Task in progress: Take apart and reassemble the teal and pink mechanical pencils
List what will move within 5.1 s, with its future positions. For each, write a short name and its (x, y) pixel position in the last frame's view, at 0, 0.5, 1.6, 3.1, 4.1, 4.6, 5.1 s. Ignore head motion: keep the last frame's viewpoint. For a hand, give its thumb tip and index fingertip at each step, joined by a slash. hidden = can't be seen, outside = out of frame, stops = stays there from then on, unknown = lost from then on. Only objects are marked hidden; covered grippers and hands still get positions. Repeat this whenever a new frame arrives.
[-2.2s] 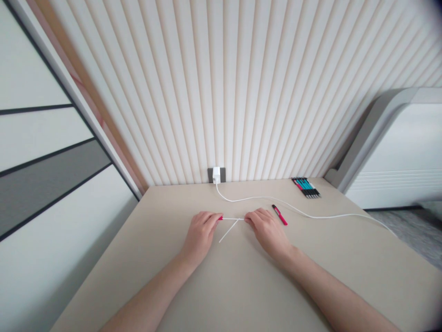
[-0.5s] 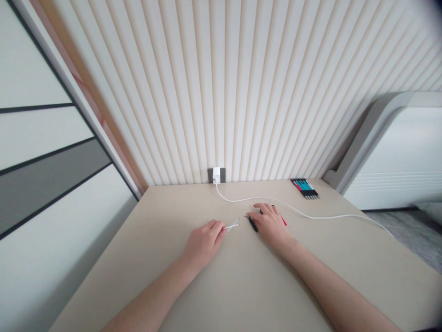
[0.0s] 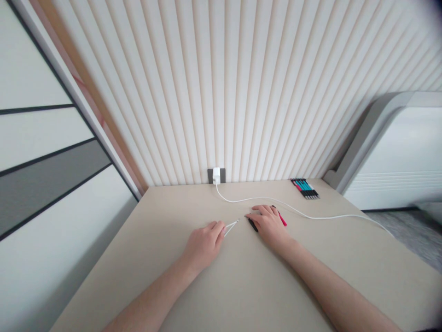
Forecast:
black pencil grip section: (253, 225) (252, 225) (248, 222) (246, 227) (252, 223) (245, 221) (244, 224)
small metal spring: (246, 217) hidden (243, 219) (238, 227) (235, 226) (232, 224) hidden
right hand: (254, 218)/(246, 218) (251, 218)/(246, 219) (248, 219)/(244, 220) (242, 229)/(238, 229) (248, 223)/(245, 221) (247, 222)/(238, 219) (245, 226)/(235, 220)

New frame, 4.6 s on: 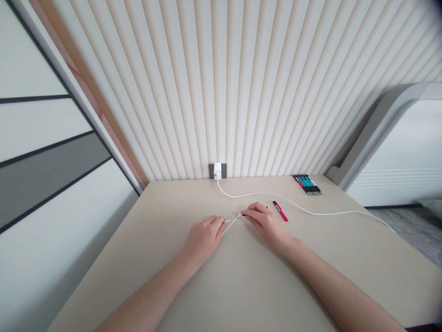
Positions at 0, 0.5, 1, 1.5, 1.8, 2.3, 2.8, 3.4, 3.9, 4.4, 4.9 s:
pink pencil barrel with black clip: hidden hidden (229, 228) (228, 227) (227, 224) (227, 225) (227, 217) (229, 216) (227, 215) (226, 215) (226, 222)
black pencil grip section: (246, 216) (245, 219) (241, 227) (239, 225) (237, 222) (237, 224) (243, 216) (245, 216) (243, 215) (243, 214) (241, 218)
left hand: (225, 224)/(223, 228) (226, 226)/(225, 229) (230, 232)/(232, 231) (228, 230)/(230, 230) (226, 228)/(228, 227) (227, 228)/(228, 228) (223, 221)/(224, 219) (221, 216)/(222, 215) (220, 214)/(221, 215) (220, 215)/(220, 216) (221, 228)/(222, 224)
right hand: (248, 217)/(239, 214) (246, 221)/(236, 215) (240, 230)/(232, 221) (241, 226)/(235, 218) (240, 225)/(233, 220) (239, 229)/(235, 221) (250, 214)/(248, 223) (251, 212)/(252, 228) (248, 215)/(248, 223) (249, 216)/(244, 216) (248, 218)/(242, 221)

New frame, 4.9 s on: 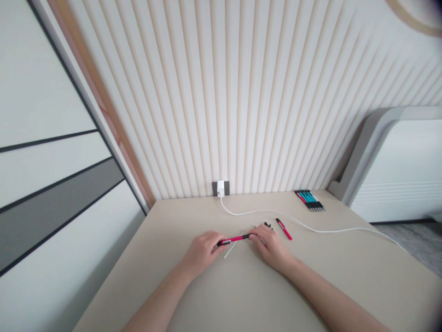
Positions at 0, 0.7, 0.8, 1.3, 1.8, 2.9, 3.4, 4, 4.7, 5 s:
pink pencil barrel with black clip: (231, 241) (231, 239) (231, 239) (230, 235) (231, 242) (231, 234) (226, 228) stops
black pencil grip section: (246, 236) (246, 239) (246, 240) (247, 235) (247, 241) (249, 231) (243, 224) stops
small pencil tip cone: (271, 226) (271, 226) (271, 226) hidden hidden hidden hidden (262, 219) (258, 223) (256, 224)
small pencil tip cone: (273, 230) (273, 230) (273, 230) hidden hidden hidden hidden (260, 233) (231, 253) (231, 253)
left hand: (226, 247)/(228, 243) (226, 243)/(228, 241) (226, 243)/(228, 239) (226, 239)/(227, 238) (231, 243)/(232, 246) (227, 237)/(230, 234) (223, 231)/(224, 230) stops
right hand: (252, 236)/(247, 239) (252, 239)/(252, 251) (252, 237)/(252, 249) (252, 239)/(247, 234) (249, 246)/(242, 240) (259, 230)/(250, 219) (271, 222)/(269, 226) (264, 218)/(261, 219) (260, 222)/(256, 221) (258, 225)/(254, 223)

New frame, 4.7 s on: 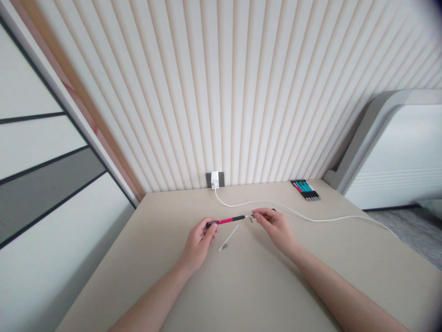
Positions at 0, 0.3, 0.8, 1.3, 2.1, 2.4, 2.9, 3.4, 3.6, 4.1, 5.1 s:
black pencil grip section: (239, 218) (240, 218) (240, 221) (240, 220) (242, 224) (242, 226) (241, 225) (235, 240) (234, 241) (232, 248) (227, 258)
small pencil tip cone: (253, 215) (251, 217) (249, 220) (249, 219) (251, 224) (251, 226) (249, 226) hidden hidden hidden (230, 272)
left hand: (217, 225)/(218, 223) (217, 225)/(219, 223) (218, 227)/(220, 225) (218, 227)/(221, 225) (220, 229)/(222, 228) (220, 227)/(219, 226) (214, 222)/(215, 221) (211, 220)/(209, 213) (209, 220)/(207, 214) (226, 234)/(215, 211) (228, 238)/(218, 214)
right hand: (255, 214)/(251, 213) (253, 217)/(249, 215) (249, 222)/(246, 220) (250, 221)/(246, 216) (251, 222)/(251, 231) (251, 221)/(254, 237) (250, 225)/(249, 231) (242, 247)/(246, 255) (241, 250)/(244, 256) (238, 258)/(244, 265) (231, 263)/(235, 269)

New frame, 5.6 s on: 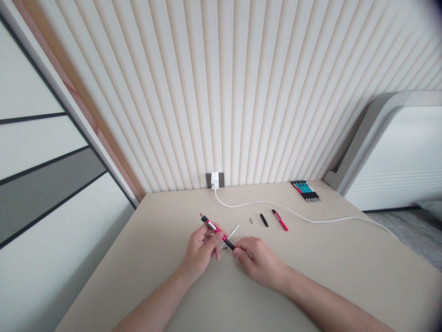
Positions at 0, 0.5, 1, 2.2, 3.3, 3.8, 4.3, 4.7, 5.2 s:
pink pencil barrel with black clip: (213, 228) (268, 176) (294, 191) stops
black pencil grip section: (229, 244) (277, 189) (302, 199) stops
left hand: (223, 232)/(221, 235) (230, 239)/(233, 246) (237, 252)/(239, 259) (236, 254)/(239, 261) (210, 231)/(213, 226) (210, 232)/(212, 235) (214, 230)/(217, 232) (215, 230)/(220, 228) (216, 231)/(221, 229)
right hand: (236, 251)/(240, 264) (283, 198)/(280, 201) (304, 201)/(305, 206) (307, 202)/(308, 206) (262, 218)/(260, 218) (266, 219)/(264, 217) (274, 214)/(272, 217) (279, 217)/(275, 213) (280, 215)/(280, 221)

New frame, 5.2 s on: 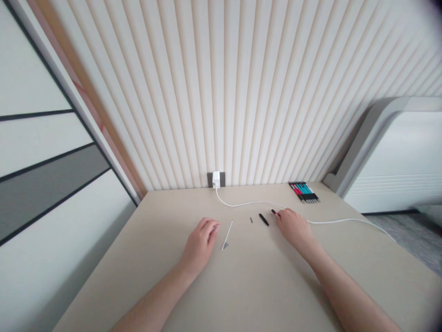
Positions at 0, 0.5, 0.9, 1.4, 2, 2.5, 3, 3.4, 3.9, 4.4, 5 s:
pink pencil barrel with black clip: (276, 214) (251, 222) (245, 228) (241, 233) (232, 245) (215, 227) (222, 235) (222, 238) (220, 238) stops
thin white refill tube: (227, 235) (227, 235) (227, 235) (227, 235) (227, 235) (227, 235) (227, 235) (231, 229) (230, 231) (235, 232) (236, 230)
small white plastic plunger: (219, 226) (223, 227) (229, 234) hidden hidden hidden hidden hidden hidden hidden hidden
left hand: (217, 229)/(222, 228) (220, 231)/(222, 232) (226, 237)/(227, 236) (229, 244)/(228, 245) (226, 251)/(229, 247) (216, 231)/(222, 225) (223, 238)/(225, 237) (223, 242)/(224, 242) (220, 238)/(219, 244) (220, 237)/(219, 242) (222, 236)/(221, 239)
right hand: (279, 215)/(280, 221) (251, 220)/(250, 207) (247, 228)/(251, 223) (244, 233)/(243, 230) (238, 241)/(232, 237) (229, 250)/(219, 245) (232, 247)/(227, 250) (254, 219)/(245, 216) (258, 216)/(256, 217) (257, 218)/(254, 213) (246, 229)/(243, 230)

